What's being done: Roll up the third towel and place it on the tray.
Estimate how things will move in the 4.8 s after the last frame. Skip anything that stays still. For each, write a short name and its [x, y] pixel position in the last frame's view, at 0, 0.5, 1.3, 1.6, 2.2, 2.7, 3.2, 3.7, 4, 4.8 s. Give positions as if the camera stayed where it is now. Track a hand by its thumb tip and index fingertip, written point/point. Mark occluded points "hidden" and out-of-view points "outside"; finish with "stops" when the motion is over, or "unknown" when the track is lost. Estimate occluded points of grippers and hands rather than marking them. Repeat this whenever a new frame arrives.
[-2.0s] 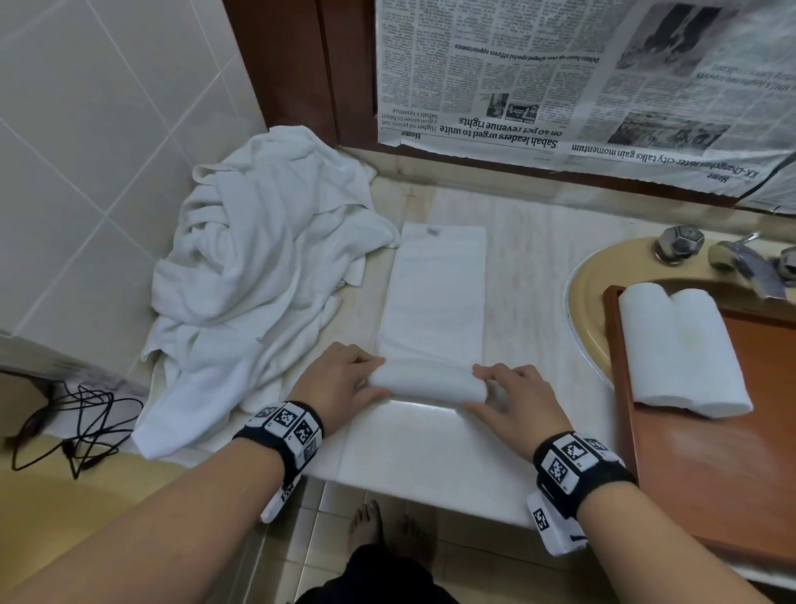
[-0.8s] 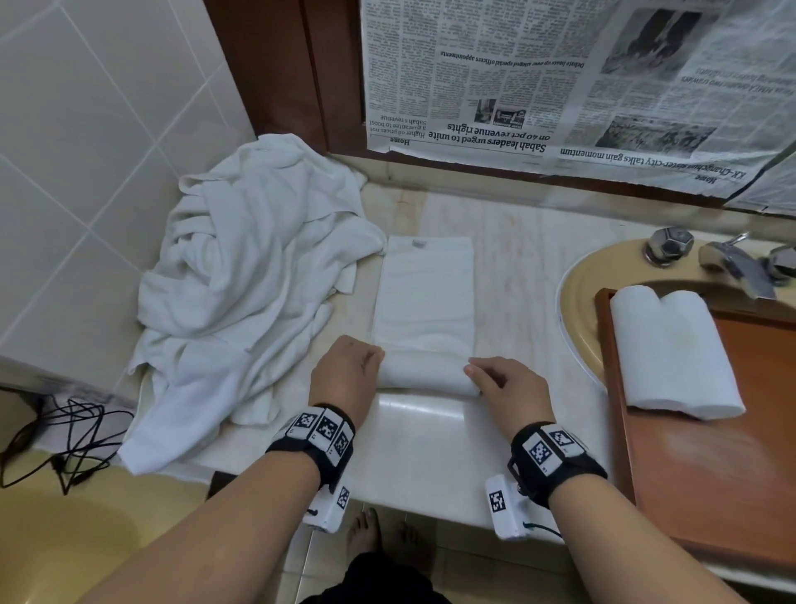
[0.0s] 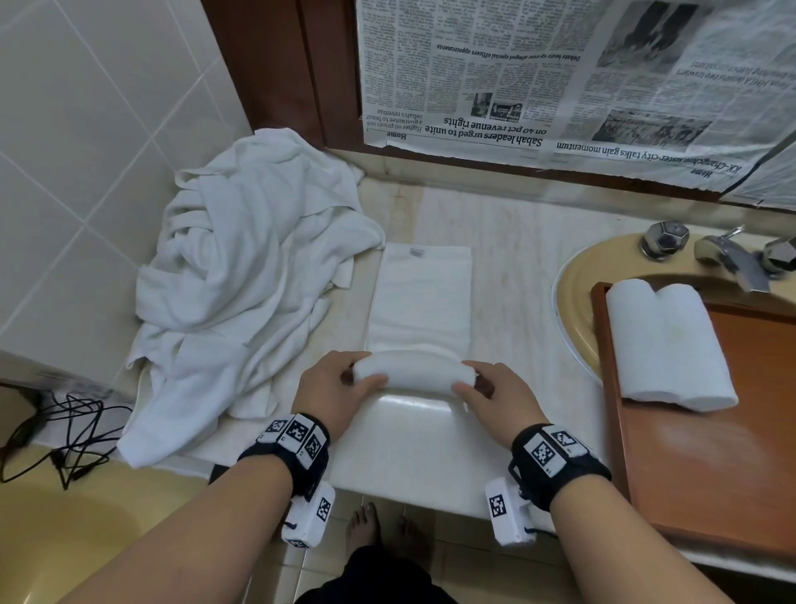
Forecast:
white hand towel with small label: [417, 349] [419, 337] [419, 343] [419, 356] [418, 342] [421, 335] [419, 350] [411, 366] [409, 367] [411, 347]
left hand: [381, 373]/[372, 357] [377, 333]/[351, 364] [397, 368]/[377, 344] [391, 390]/[380, 357] [386, 337]/[356, 365] [389, 327]/[380, 325] [390, 390]/[375, 348] [381, 387]/[372, 355] [377, 374]/[369, 364] [370, 331]/[359, 329]
right hand: [456, 382]/[458, 365] [459, 352]/[466, 380] [449, 376]/[462, 349] [457, 391]/[466, 362] [464, 347]/[471, 371] [466, 338]/[472, 338] [455, 384]/[463, 337] [454, 399]/[459, 369] [452, 388]/[452, 367] [453, 358]/[456, 345]

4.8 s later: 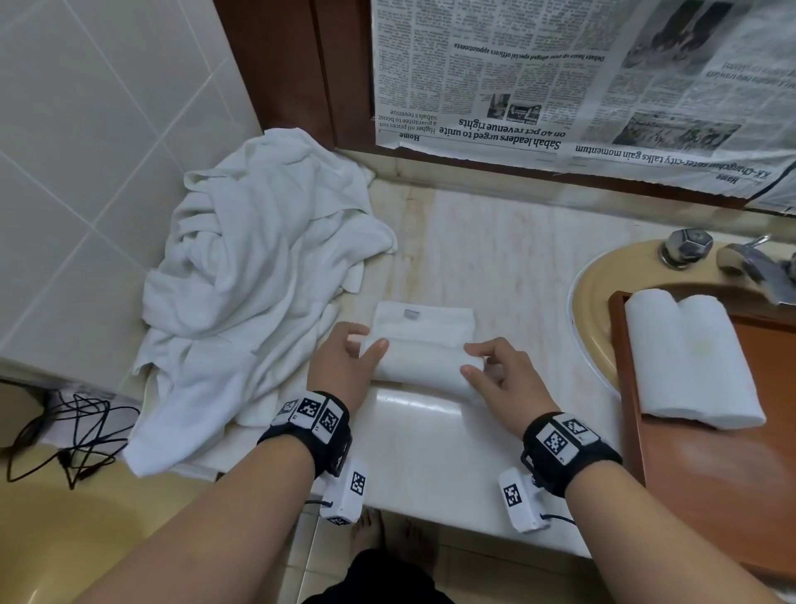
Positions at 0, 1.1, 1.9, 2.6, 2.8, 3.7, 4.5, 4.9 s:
white hand towel with small label: [423, 356] [424, 350] [431, 340] [427, 345] [425, 340] [428, 331] [422, 378] [425, 360]
left hand: [381, 340]/[370, 337] [380, 338]/[372, 331] [382, 318]/[387, 309] [387, 322]/[381, 315] [386, 314]/[379, 312] [395, 302]/[389, 312] [397, 387]/[385, 360] [400, 333]/[373, 366]
right hand: [466, 369]/[469, 355] [459, 355]/[463, 362] [468, 343]/[470, 340] [461, 352]/[464, 335] [461, 333]/[461, 326] [471, 314]/[470, 310] [462, 388]/[465, 359] [464, 358]/[463, 370]

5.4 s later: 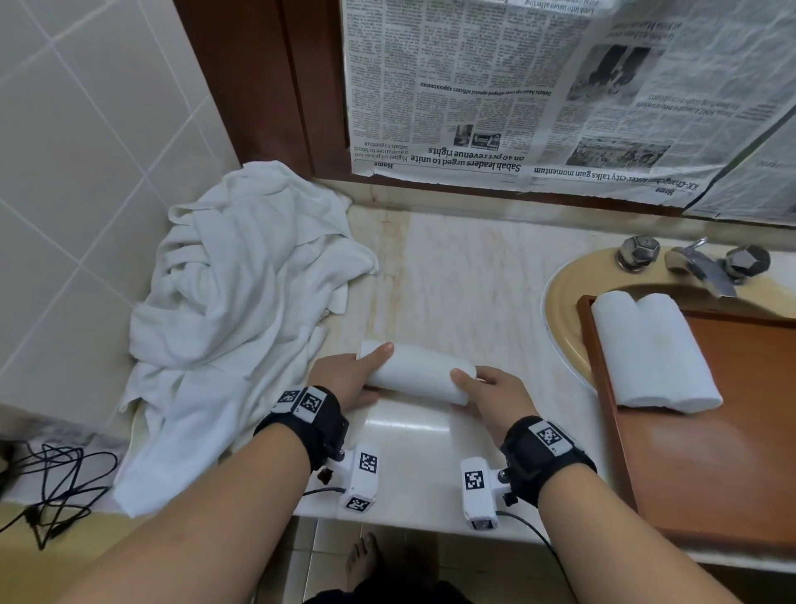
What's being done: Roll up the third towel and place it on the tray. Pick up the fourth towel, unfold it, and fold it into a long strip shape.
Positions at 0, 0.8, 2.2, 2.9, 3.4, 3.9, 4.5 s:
white hand towel with small label: [418, 372] [647, 337] [723, 361] [713, 361] [721, 359] [718, 347] [718, 347]
left hand: [391, 343]/[379, 367] [663, 277]/[633, 284] [739, 302]/[697, 303] [719, 305]/[674, 303] [733, 306]/[677, 304] [733, 288]/[697, 277] [396, 290]/[367, 274]
right hand: [454, 373]/[454, 376] [687, 382]/[682, 391] [744, 389]/[735, 379] [746, 382]/[738, 366] [750, 380]/[761, 361] [754, 389]/[768, 362] [550, 306]/[550, 248]

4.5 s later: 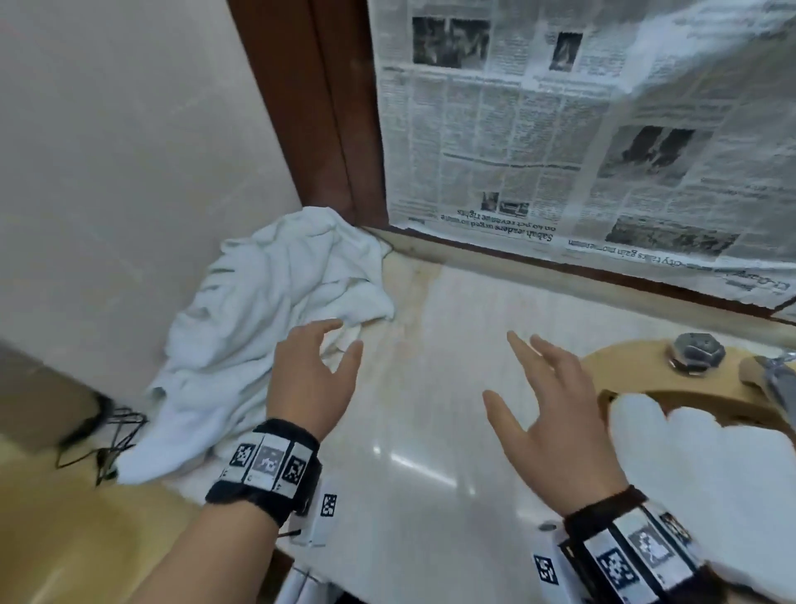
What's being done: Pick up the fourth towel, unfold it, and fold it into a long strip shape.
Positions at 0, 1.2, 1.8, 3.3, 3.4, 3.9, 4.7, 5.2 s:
white hand towel with small label: hidden [142, 233] [231, 161] outside outside outside outside outside
left hand: [353, 343]/[335, 322] [118, 235]/[111, 234] [122, 183]/[147, 213] [232, 537]/[209, 524] [259, 597]/[233, 573] outside/[273, 585] [245, 499]/[265, 485] [260, 529]/[276, 517]
right hand: [486, 393]/[505, 331] [147, 146]/[138, 135] unknown

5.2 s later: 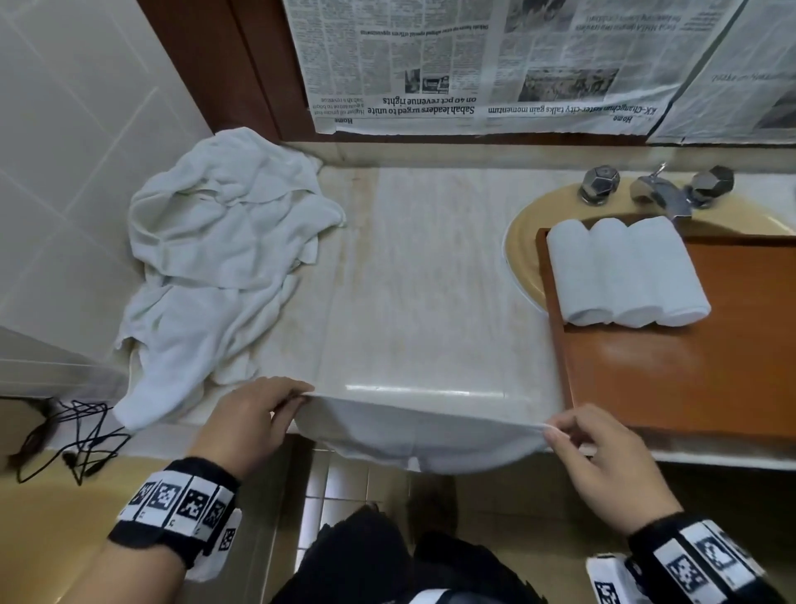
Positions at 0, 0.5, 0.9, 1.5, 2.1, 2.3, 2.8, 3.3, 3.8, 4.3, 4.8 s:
white hand towel with small label: [423, 433] [427, 319] [424, 285] [426, 284] [419, 300] [418, 301] [402, 287] [383, 288] [383, 288] [405, 300] [384, 316]
left hand: [302, 400]/[310, 394] [324, 197]/[321, 204] [350, 148]/[345, 157] [396, 188]/[376, 174] [527, 304]/[499, 315] [525, 309]/[506, 314] [462, 274]/[459, 293] [364, 293]/[347, 299] [355, 294]/[339, 299] [370, 334]/[357, 331] [264, 448]/[281, 420]
right hand: [545, 436]/[548, 444] [556, 209]/[558, 215] [517, 143]/[520, 149] [496, 185]/[505, 196] [510, 169]/[511, 181] [512, 167]/[511, 182] [484, 133]/[486, 148] [385, 155]/[391, 174] [389, 215]/[385, 197] [415, 229]/[430, 202] [420, 232]/[429, 200]

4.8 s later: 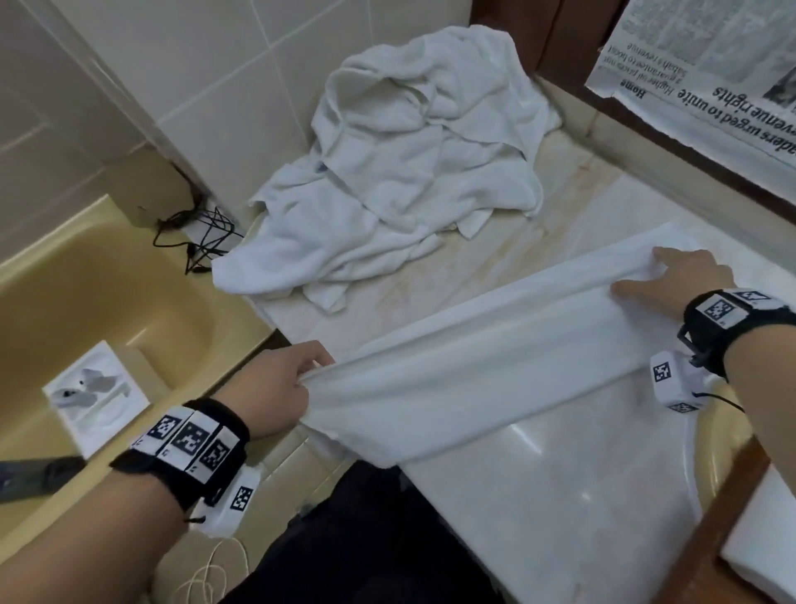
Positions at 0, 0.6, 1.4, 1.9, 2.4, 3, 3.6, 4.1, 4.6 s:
white hand towel with small label: [498, 355] [511, 354] [529, 348] [525, 351] [521, 343] [514, 347] [509, 334] [500, 336] [508, 336]
left hand: [297, 395]/[327, 383] [453, 339]/[431, 324] [444, 320]/[430, 331] [446, 323]/[430, 339] [433, 312]/[416, 333] [416, 320]/[397, 336] [524, 394]/[506, 321] [523, 389]/[519, 331] [499, 400]/[490, 325]
right hand: [613, 286]/[657, 253] [628, 268]/[654, 252] [677, 240]/[687, 244] [664, 237]/[679, 250] [667, 221]/[676, 231] [653, 221]/[668, 228] [632, 231]/[674, 202] [569, 289]/[614, 217] [537, 320]/[563, 251]

